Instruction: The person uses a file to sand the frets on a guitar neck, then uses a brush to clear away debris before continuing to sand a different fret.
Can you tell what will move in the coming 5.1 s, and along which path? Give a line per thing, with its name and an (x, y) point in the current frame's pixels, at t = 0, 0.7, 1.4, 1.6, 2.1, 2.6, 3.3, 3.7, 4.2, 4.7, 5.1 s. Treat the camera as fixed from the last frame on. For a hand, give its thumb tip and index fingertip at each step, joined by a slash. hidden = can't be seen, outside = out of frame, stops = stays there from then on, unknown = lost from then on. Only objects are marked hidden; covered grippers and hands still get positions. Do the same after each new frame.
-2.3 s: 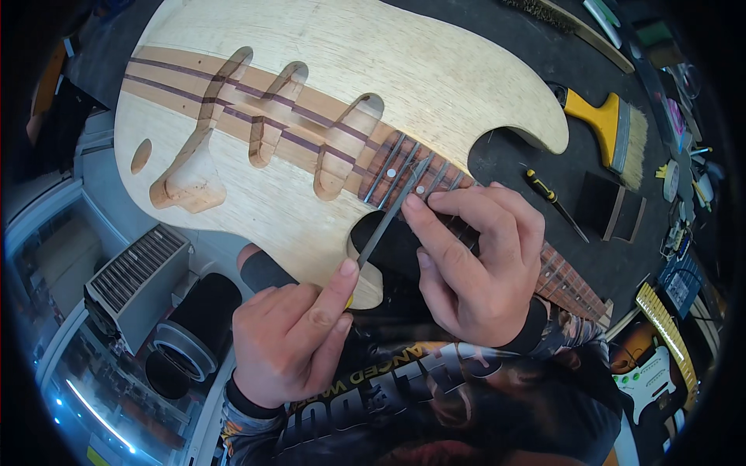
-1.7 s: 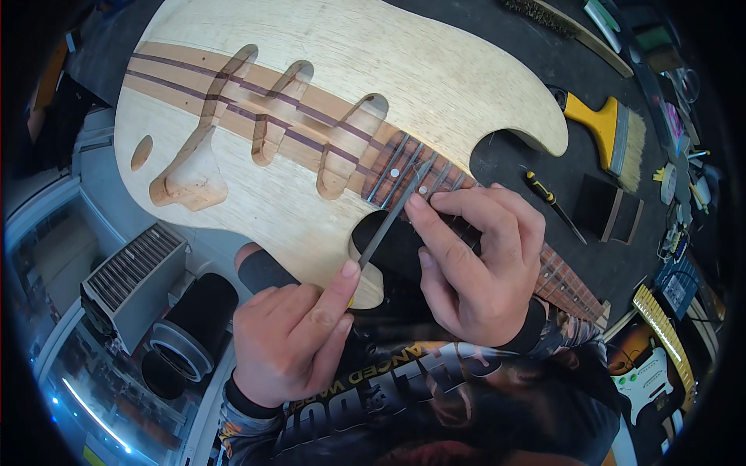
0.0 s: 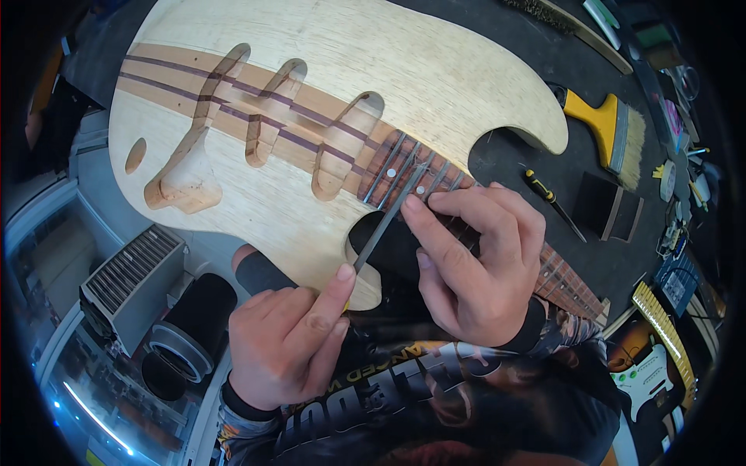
large file with yellow handle: (366, 252) (385, 237) (322, 212) (332, 222) (446, 324) (638, 285) (646, 219) (646, 197) stops
small file with black and yellow handle: (554, 203) (554, 203) (554, 203) (554, 203) (554, 203) (554, 203) (554, 203) (554, 203) (554, 203) (617, 198) (404, 324)
dark brown sanding block: (608, 209) (608, 209) (608, 209) (608, 209) (608, 209) (608, 209) (608, 209) (575, 192) (594, 202) (611, 211) (622, 217)
left hand: (342, 316)/(354, 258) (339, 315)/(356, 256) (311, 298)/(290, 236) (324, 306)/(302, 254) (418, 362)/(425, 329) (473, 353)/(500, 317) (403, 271)/(406, 253) (415, 270)/(417, 251) (401, 265)/(402, 247) (390, 292)/(399, 276) (392, 336)/(391, 339)

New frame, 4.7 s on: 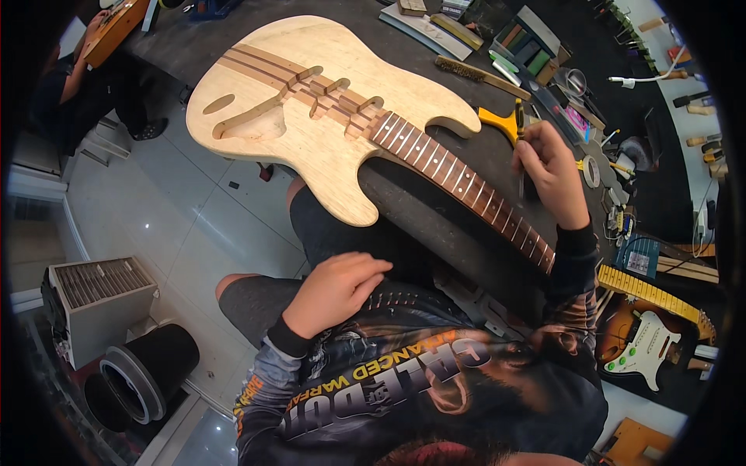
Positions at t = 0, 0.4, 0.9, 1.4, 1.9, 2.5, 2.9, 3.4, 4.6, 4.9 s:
small file with black and yellow handle: (520, 146) (395, 252) (384, 245) (374, 235) (385, 236) (383, 238) (376, 214) (355, 165) (386, 183) (369, 192)
left hand: (375, 272)/(382, 257) (386, 261)/(388, 243) (373, 262)/(373, 245) (360, 251)/(364, 241) (366, 252)/(378, 235) (368, 252)/(376, 237) (352, 236)/(368, 216) (337, 191)/(352, 152) (362, 218)/(384, 170) (349, 217)/(364, 166)
right hand: (512, 149)/(515, 148) (411, 252)/(415, 238) (421, 216)/(420, 205) (439, 204)/(426, 188) (421, 223)/(409, 200) (416, 229)/(404, 210) (432, 206)/(423, 166) (418, 171)/(424, 128) (417, 199)/(402, 149) (418, 200)/(400, 150)

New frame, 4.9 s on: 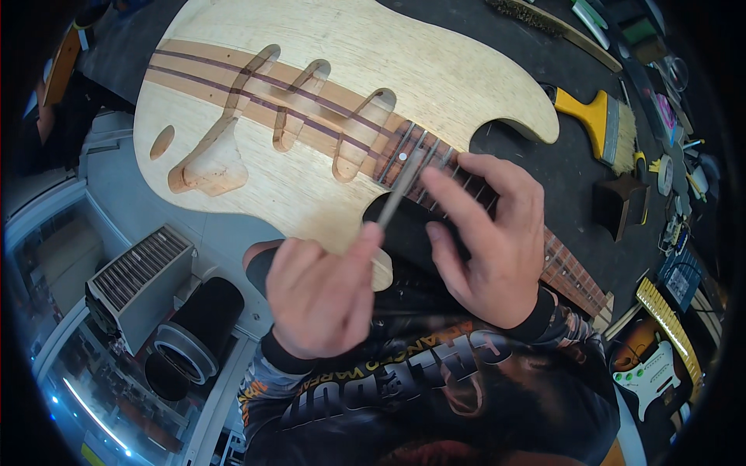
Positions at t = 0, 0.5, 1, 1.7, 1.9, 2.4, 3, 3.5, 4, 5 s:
small file with black and yellow handle: (386, 213) (352, 203) (417, 200) (404, 210) (425, 171) (427, 174) (411, 197) (429, 162) (424, 174) (399, 215)
left hand: (359, 262)/(371, 211) (339, 239)/(323, 188) (379, 253)/(404, 202) (364, 265)/(389, 214) (384, 243)/(411, 183) (386, 248)/(415, 183) (371, 262)/(398, 202) (385, 228)/(417, 165) (383, 248)/(408, 185) (378, 261)/(399, 205)
right hand: (452, 225)/(428, 173) (436, 210)/(430, 150) (459, 222)/(448, 178) (457, 223)/(433, 178) (459, 223)/(432, 176) (463, 221)/(443, 177) (459, 222)/(441, 178) (460, 219)/(437, 167) (453, 218)/(447, 170) (458, 216)/(448, 171)

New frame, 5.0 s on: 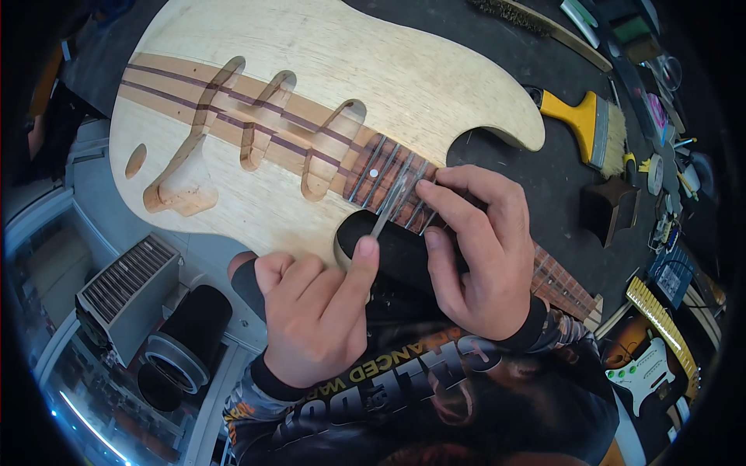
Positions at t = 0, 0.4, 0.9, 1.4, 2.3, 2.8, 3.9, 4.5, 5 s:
small file with black and yellow handle: (378, 228) (387, 210) (406, 186) (374, 234) (409, 179) (379, 223) (388, 205) (404, 176) (405, 184)
left hand: (357, 274)/(377, 219) (359, 273)/(380, 213) (370, 251)/(394, 199) (352, 274)/(374, 227) (373, 240)/(399, 194) (352, 267)/(375, 222) (357, 262)/(378, 221) (371, 234)/(396, 187) (361, 257)/(388, 195)
right hand: (438, 227)/(427, 183) (446, 228)/(428, 184) (451, 225)/(434, 180) (449, 223)/(431, 180) (453, 221)/(435, 177) (449, 229)/(428, 178) (450, 223)/(430, 180) (456, 218)/(429, 176) (448, 222)/(428, 172)

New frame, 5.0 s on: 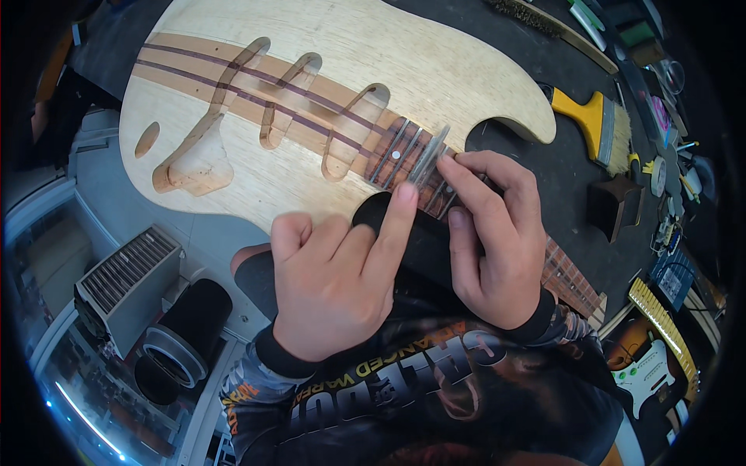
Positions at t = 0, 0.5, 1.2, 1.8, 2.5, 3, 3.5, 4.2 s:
small file with black and yellow handle: (416, 174) (388, 220) (382, 227) (416, 179) (422, 166) (375, 245) (381, 233) (457, 239)
left hand: (370, 246)/(400, 183) (355, 278)/(380, 217) (351, 277)/(371, 221) (370, 249)/(402, 185) (371, 249)/(401, 183) (342, 295)/(362, 251) (351, 284)/(371, 233) (409, 269)/(444, 227)
right hand: (458, 213)/(441, 160) (454, 212)/(439, 169) (456, 212)/(443, 167) (467, 204)/(444, 165) (459, 208)/(447, 172) (461, 208)/(453, 183) (457, 213)/(449, 184) (478, 214)/(490, 178)

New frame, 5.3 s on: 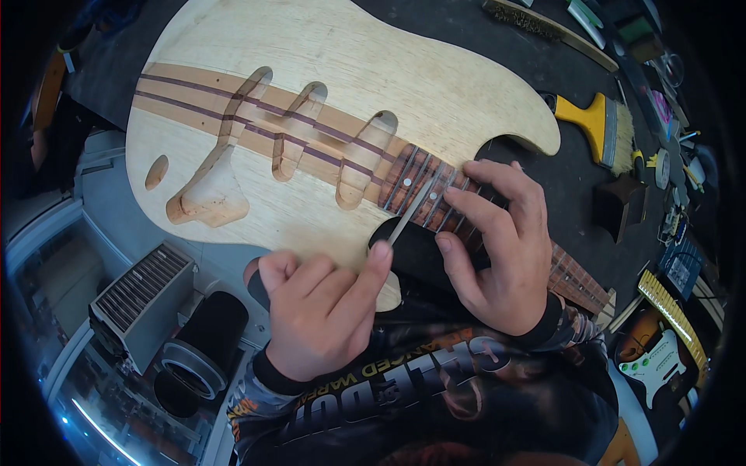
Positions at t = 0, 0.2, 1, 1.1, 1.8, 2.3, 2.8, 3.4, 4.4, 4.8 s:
small file with black and yellow handle: (394, 235) (410, 215) (394, 242) (388, 243) (396, 232) (421, 191) (392, 240) (399, 232) stops
left hand: (361, 283)/(385, 234) (373, 271)/(396, 226) (370, 289)/(390, 238) (366, 290)/(384, 238) (372, 285)/(390, 235) (384, 266)/(409, 204) (370, 288)/(388, 233) (374, 281)/(394, 230) (373, 269)/(393, 231) (370, 281)/(389, 225)

